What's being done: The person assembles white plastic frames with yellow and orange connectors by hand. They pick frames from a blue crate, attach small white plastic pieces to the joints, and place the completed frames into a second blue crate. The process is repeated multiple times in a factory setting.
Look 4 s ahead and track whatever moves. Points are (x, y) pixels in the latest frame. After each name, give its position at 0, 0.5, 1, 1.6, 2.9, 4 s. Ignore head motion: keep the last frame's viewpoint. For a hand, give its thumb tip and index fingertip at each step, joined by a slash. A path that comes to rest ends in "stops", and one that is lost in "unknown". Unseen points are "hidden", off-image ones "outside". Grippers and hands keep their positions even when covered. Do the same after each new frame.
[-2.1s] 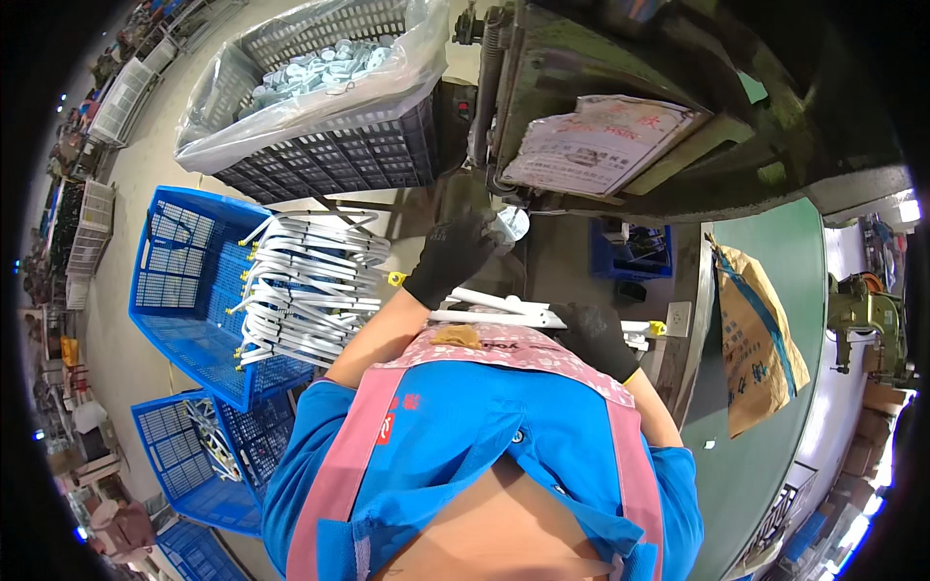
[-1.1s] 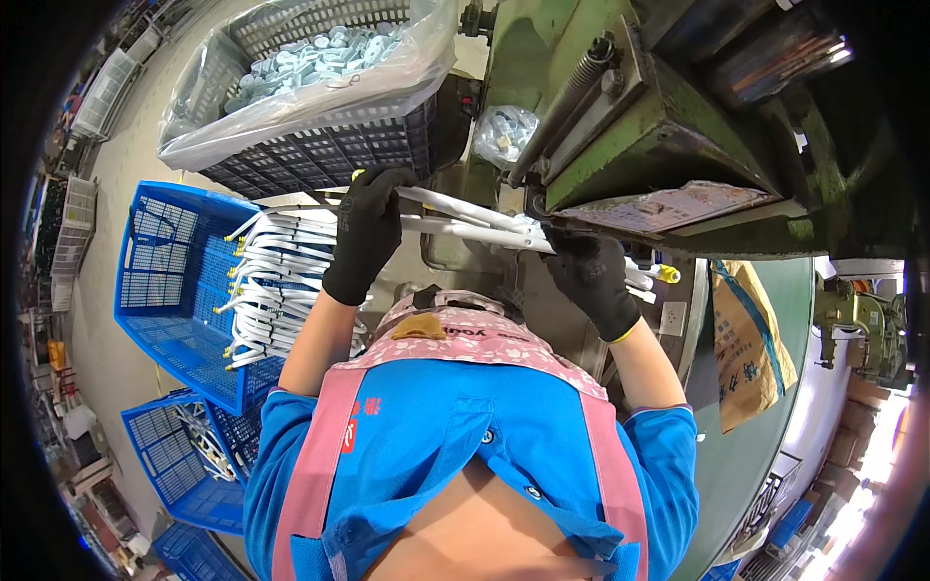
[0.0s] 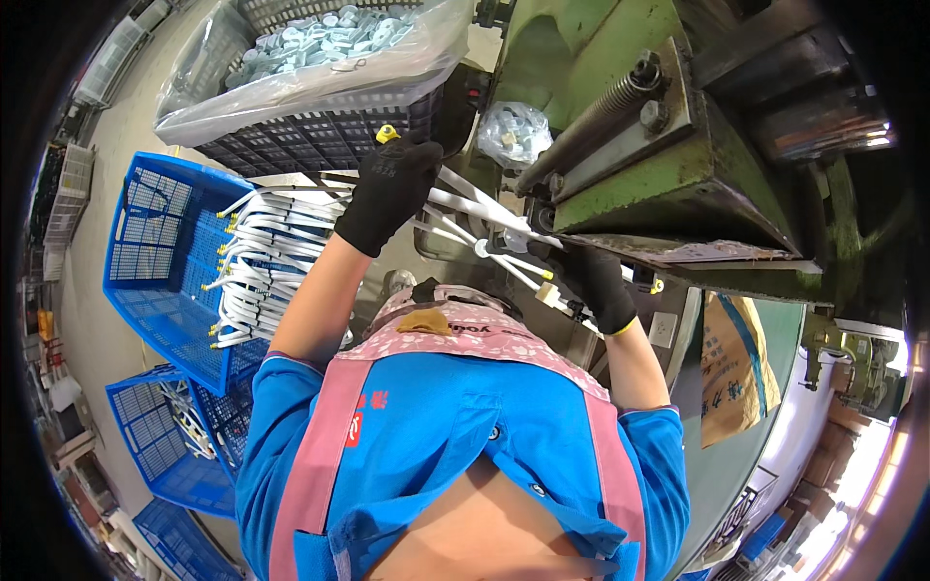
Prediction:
white tube frame assembly with yellow tips: (494, 229) (492, 228) (487, 225) (515, 233) (497, 235) (438, 330)
small white plastic joint cap: hidden (472, 308) (478, 279) (525, 227) (526, 229) (502, 323)
left hand: (430, 168)/(437, 159) (486, 314)/(505, 290) (478, 277)/(497, 256) (539, 241)/(531, 198) (431, 196)/(437, 181) (406, 339)/(405, 340)
right hand: (544, 259)/(543, 235) (544, 271)/(552, 241) (549, 267)/(558, 239) (538, 255)/(549, 237) (558, 254)/(561, 234) (530, 330)/(535, 311)

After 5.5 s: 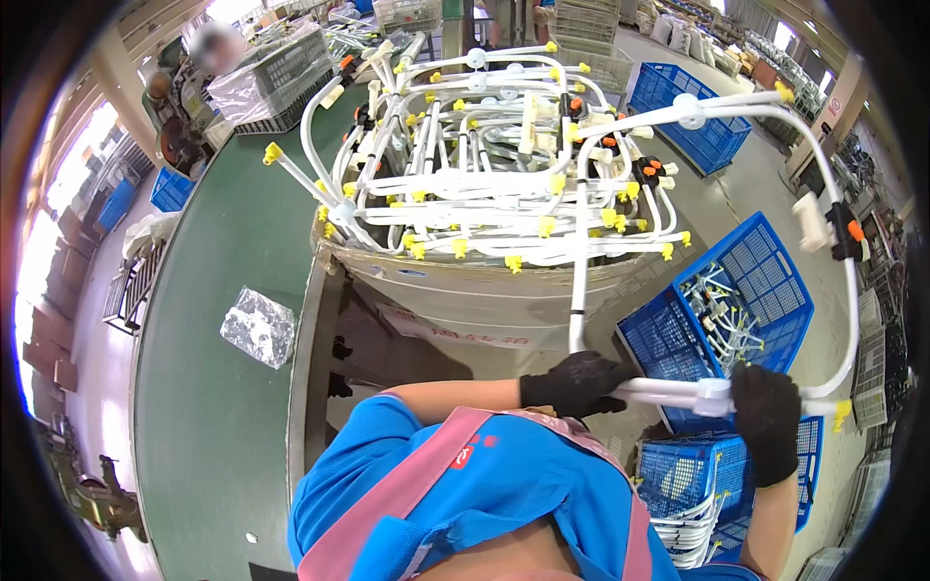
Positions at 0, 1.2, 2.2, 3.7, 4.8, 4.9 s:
white tube frame assembly with yellow tips: (705, 254) (593, 178) (526, 179) (492, 161) stops
small white plastic joint cap: (712, 397) (773, 88) hidden hidden hidden hidden
left hand: (614, 408)/(634, 377) (490, 201)/(488, 204) (436, 274)/(492, 250) (428, 233)/(418, 208) (666, 434)/(669, 429) (680, 424)/(680, 421)

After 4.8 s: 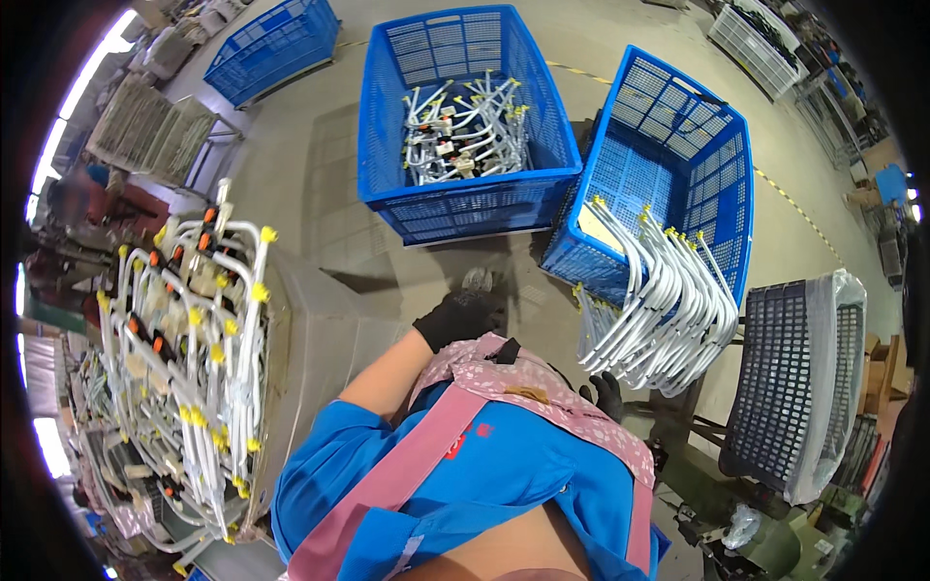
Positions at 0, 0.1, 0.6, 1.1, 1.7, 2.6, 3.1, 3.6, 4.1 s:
white U-shaped tube with orange connector: hidden hidden hidden (445, 173) (472, 125) (495, 140) (460, 160) (462, 156) (659, 352)
plain white U-shaped tube with yellow tips: hidden hidden hidden hidden hidden (623, 296) (646, 303) (693, 368) (622, 462)
left hand: (499, 321)/(498, 310) (503, 290)/(502, 283) (491, 178)/(486, 173) (476, 188)/(473, 178) (464, 127)/(463, 128) (454, 110)/(454, 110) (428, 126)/(429, 120) (441, 158)/(446, 143) (590, 301)/(629, 298)
right hand: (583, 388)/(594, 378) (587, 381)/(597, 372) (557, 318)/(563, 321) (548, 348)/(554, 360) (580, 311)/(582, 320) (619, 299)/(626, 314) (640, 302)/(642, 298) (715, 445)/(728, 437) (645, 533)/(653, 538)

